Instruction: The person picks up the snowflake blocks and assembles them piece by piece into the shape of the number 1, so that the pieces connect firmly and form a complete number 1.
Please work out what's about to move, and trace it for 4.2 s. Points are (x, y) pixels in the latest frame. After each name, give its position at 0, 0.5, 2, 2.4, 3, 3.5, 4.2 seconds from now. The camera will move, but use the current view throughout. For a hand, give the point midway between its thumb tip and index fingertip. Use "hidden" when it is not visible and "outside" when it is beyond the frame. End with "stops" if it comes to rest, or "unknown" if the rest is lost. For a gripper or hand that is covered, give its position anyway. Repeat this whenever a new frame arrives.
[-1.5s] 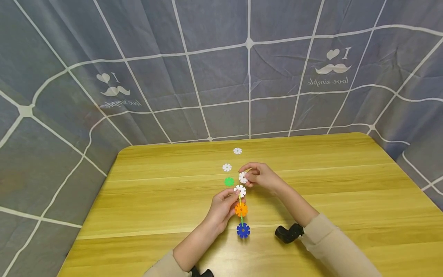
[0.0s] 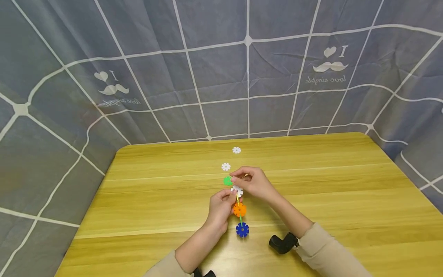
left hand: (236, 193) (234, 192) (238, 186) (237, 185) stops
right hand: (229, 179) (228, 179) (234, 178) (234, 178) (235, 178) (238, 175) (241, 161)

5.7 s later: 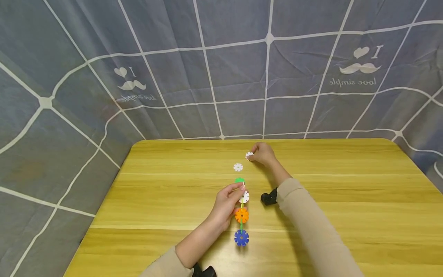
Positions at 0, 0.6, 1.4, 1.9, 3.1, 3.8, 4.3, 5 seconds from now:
white snowflake block: (249, 155) (249, 164) (242, 179) (246, 180) (245, 179) (245, 183) stops
right hand: (248, 156) (245, 162) (240, 175) (243, 177) (245, 178) (244, 182) (243, 182) (242, 171)

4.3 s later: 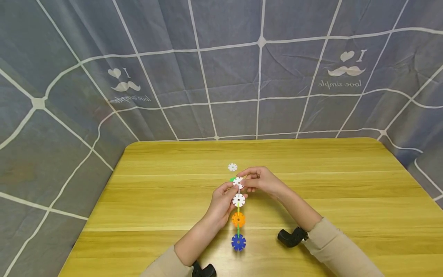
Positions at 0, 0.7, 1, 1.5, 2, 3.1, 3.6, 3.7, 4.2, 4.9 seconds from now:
white snowflake block: (233, 167) (233, 167) (233, 167) (233, 167) (232, 167) (235, 170) (235, 175) stops
right hand: (237, 181) (236, 170) (235, 166) (230, 164) (230, 168) (232, 168) (232, 172) (232, 173) (231, 174) (229, 174)

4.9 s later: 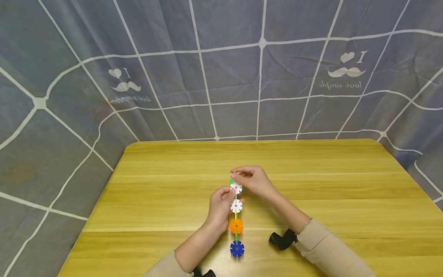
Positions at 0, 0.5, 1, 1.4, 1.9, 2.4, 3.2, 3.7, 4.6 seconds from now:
left hand: (234, 190) (235, 192) (236, 192) (238, 188) (241, 184) (239, 183) (229, 178) stops

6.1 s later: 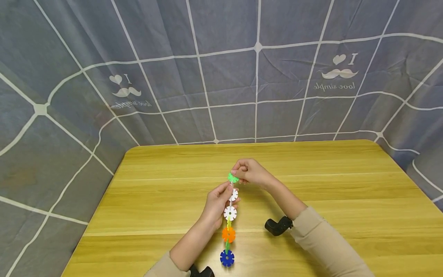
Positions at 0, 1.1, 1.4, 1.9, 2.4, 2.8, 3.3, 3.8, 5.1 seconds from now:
multicolored snowflake block chain: (229, 235) (228, 236) (231, 234) (232, 229) (227, 216) (226, 211) (227, 210) (233, 207) (236, 191)
white snowflake block: (230, 203) (233, 204) (233, 203) (231, 199) (220, 189) (217, 186) (220, 185) (227, 182) (234, 169)
white snowflake block: (233, 195) (235, 195) (235, 193) (232, 190) (219, 181) (215, 178) (218, 177) (226, 174) (234, 163)
white snowflake block: (232, 185) (234, 187) (233, 185) (230, 183) (215, 174) (210, 171) (213, 170) (224, 166) (232, 156)
green snowflake block: (233, 178) (235, 178) (233, 177) (228, 174) (212, 166) (205, 164) (209, 162) (221, 158) (231, 150)
left hand: (230, 184) (233, 185) (233, 183) (227, 179) (212, 171) (206, 169) (209, 167) (219, 167) (228, 157)
right hand: (230, 174) (231, 176) (231, 174) (230, 174) (225, 194) (222, 202) (223, 199) (229, 196) (236, 181)

